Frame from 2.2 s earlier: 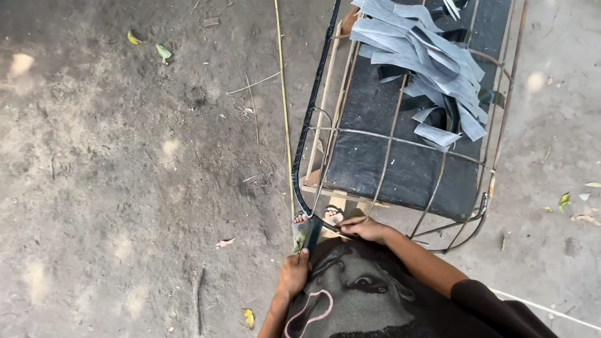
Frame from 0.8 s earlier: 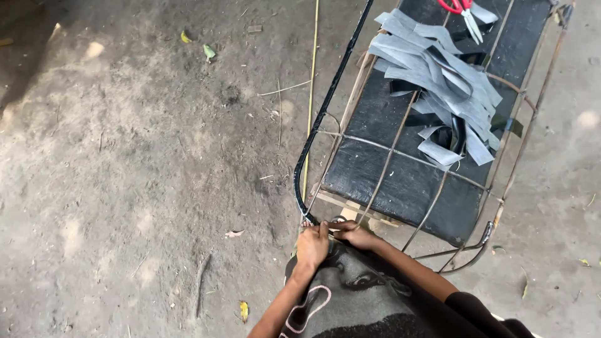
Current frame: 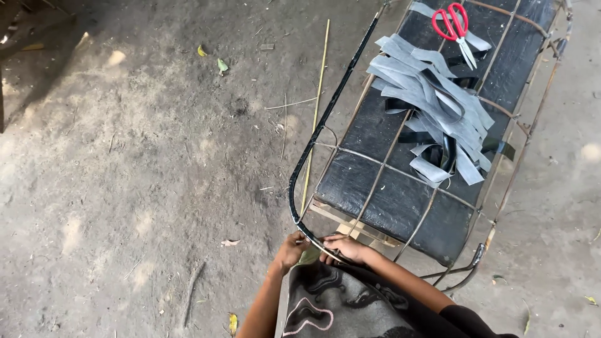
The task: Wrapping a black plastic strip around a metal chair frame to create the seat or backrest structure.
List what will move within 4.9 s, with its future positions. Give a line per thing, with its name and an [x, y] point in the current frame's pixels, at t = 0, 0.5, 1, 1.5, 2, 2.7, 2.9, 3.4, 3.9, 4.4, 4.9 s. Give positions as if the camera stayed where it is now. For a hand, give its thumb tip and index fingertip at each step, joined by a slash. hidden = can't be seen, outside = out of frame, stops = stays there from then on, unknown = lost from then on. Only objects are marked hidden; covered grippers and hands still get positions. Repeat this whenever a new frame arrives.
black plastic strip: [448, 154] [448, 154] [448, 154] [448, 154] [448, 154] [448, 154] [448, 154] [448, 154] [434, 146] [408, 184] [327, 229]
left hand: [312, 240]/[311, 242] [314, 224]/[320, 229] [319, 240]/[319, 256] [315, 253]/[319, 264] [317, 250]/[314, 249] [318, 237]/[324, 238] [319, 239]/[320, 245] [449, 159]/[439, 155] [426, 155]/[429, 146] [401, 182]/[403, 184] [313, 259]/[313, 259]
right hand: [323, 243]/[317, 241] [324, 243]/[319, 241] [321, 254]/[315, 238] [322, 251]/[321, 239] [324, 250]/[320, 251] [322, 250]/[323, 241] [322, 250]/[322, 248] [330, 248]/[325, 253] unknown

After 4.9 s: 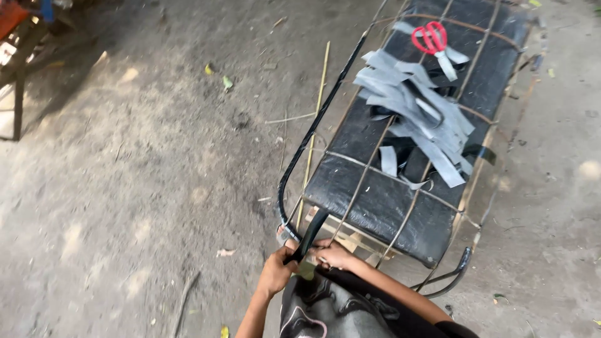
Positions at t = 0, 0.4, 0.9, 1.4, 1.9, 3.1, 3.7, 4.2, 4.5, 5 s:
black plastic strip: [311, 234] [300, 263] [302, 256] [306, 254] [316, 248] [307, 266] [314, 247] [315, 255] [308, 261] [318, 247]
left hand: [295, 263]/[295, 262] [287, 276]/[288, 283] [308, 260]/[301, 251] [304, 256]/[302, 264] [306, 250]/[303, 252] [300, 271]/[306, 292] [293, 240]/[291, 240] [314, 239]/[318, 262] [304, 269]/[305, 295] [305, 245]/[306, 245]
right hand: [308, 251]/[308, 251] [309, 242]/[306, 245] [307, 250]/[308, 254] [310, 250]/[317, 250] [313, 254]/[317, 257] [312, 250]/[313, 251] [314, 263]/[317, 262] [315, 265]/[320, 262] [313, 262]/[329, 266] [313, 267]/[322, 265]

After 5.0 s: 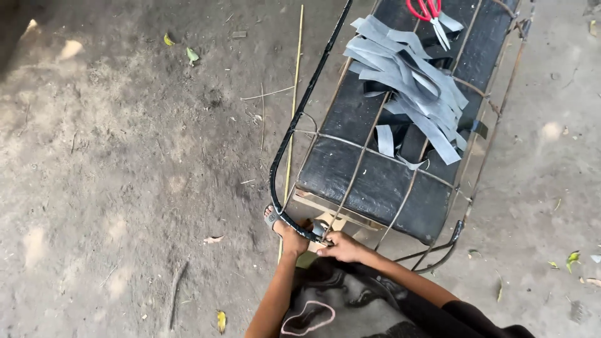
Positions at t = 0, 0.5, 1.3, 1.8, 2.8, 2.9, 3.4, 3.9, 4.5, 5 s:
black plastic strip: [317, 230] [318, 233] [315, 241] [319, 231] [326, 250] [326, 251] [322, 253] [327, 239] [330, 244] [327, 238]
left hand: [304, 230]/[305, 229] [320, 229]/[320, 229] [322, 253]/[322, 254] [320, 223]/[324, 227] [327, 254]/[328, 261] [328, 257]/[328, 265] [321, 262]/[318, 270] [329, 238]/[326, 239] [322, 237]/[333, 247] [332, 236]/[331, 253]
right hand: [315, 251]/[323, 248] [320, 250]/[323, 245] [321, 243]/[324, 242] [327, 224]/[330, 248] [328, 231]/[331, 246] [326, 226]/[331, 240] [322, 238]/[324, 242] [326, 230]/[333, 246] [339, 241]/[339, 241] [406, 312]/[386, 304]

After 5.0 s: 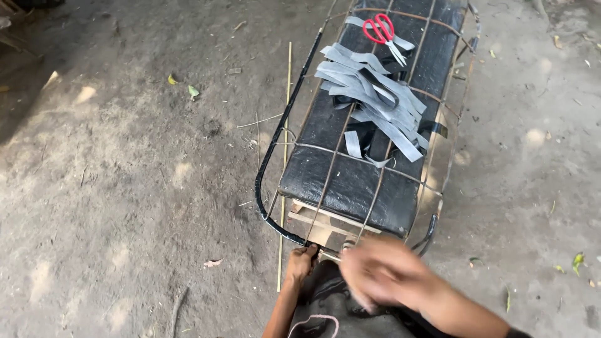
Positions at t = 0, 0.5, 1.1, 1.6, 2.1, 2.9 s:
black plastic strip: [378, 145] [378, 145] [378, 145] [378, 145] [378, 145] [372, 159]
left hand: [316, 245]/[315, 261] [314, 245]/[312, 260] [313, 246]/[317, 261] [316, 253]/[321, 257] [316, 251]/[299, 258] [358, 192]/[363, 187]

